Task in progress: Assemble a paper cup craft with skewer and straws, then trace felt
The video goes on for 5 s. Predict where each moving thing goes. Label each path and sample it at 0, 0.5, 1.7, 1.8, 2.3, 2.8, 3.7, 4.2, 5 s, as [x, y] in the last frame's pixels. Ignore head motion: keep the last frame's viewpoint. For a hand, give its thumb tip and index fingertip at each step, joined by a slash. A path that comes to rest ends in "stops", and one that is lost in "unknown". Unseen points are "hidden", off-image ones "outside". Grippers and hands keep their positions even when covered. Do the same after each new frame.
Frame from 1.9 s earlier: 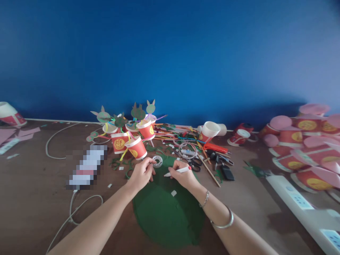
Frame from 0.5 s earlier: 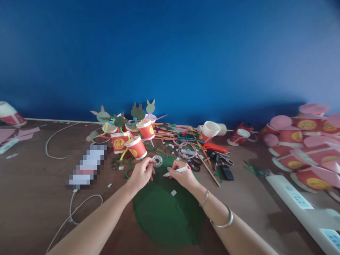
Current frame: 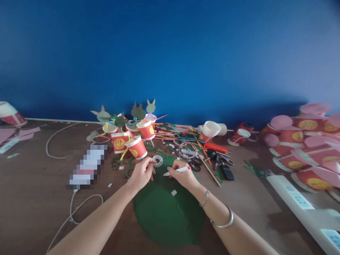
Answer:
right hand: [168, 168]/[174, 173] [168, 168]/[173, 173] [169, 169]/[174, 173] [170, 169]/[175, 172] [169, 169]/[174, 173] [171, 168]/[175, 172] [170, 168]/[175, 172] [171, 168]/[175, 172] [172, 161]/[175, 166]

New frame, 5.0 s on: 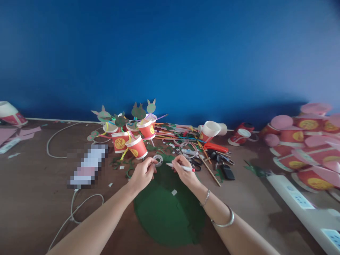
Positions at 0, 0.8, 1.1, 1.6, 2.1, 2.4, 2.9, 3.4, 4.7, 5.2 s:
right hand: [173, 161]/[175, 165] [169, 169]/[175, 174] [171, 167]/[176, 173] [172, 165]/[177, 172] [172, 166]/[177, 172] [171, 169]/[176, 174] [170, 170]/[176, 175] [169, 169]/[174, 175] [171, 169]/[175, 174] [173, 170]/[177, 174]

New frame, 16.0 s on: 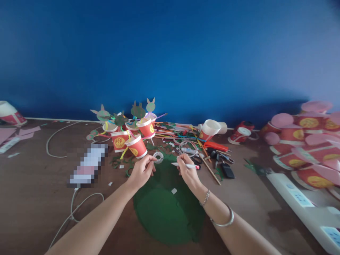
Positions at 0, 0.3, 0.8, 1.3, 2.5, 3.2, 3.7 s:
white marker pen with red end: [184, 165] [187, 164] [178, 170] [181, 168] [175, 172] stops
left hand: [153, 162]/[156, 161] [153, 163]/[156, 162] [153, 163]/[156, 162] [154, 163]/[156, 162] [156, 174]/[161, 165] stops
right hand: [178, 158]/[179, 163] [181, 158]/[181, 162] [169, 166]/[172, 169] [175, 166]/[177, 170] [165, 171]/[171, 174] [165, 170]/[171, 174] [167, 168]/[173, 173]

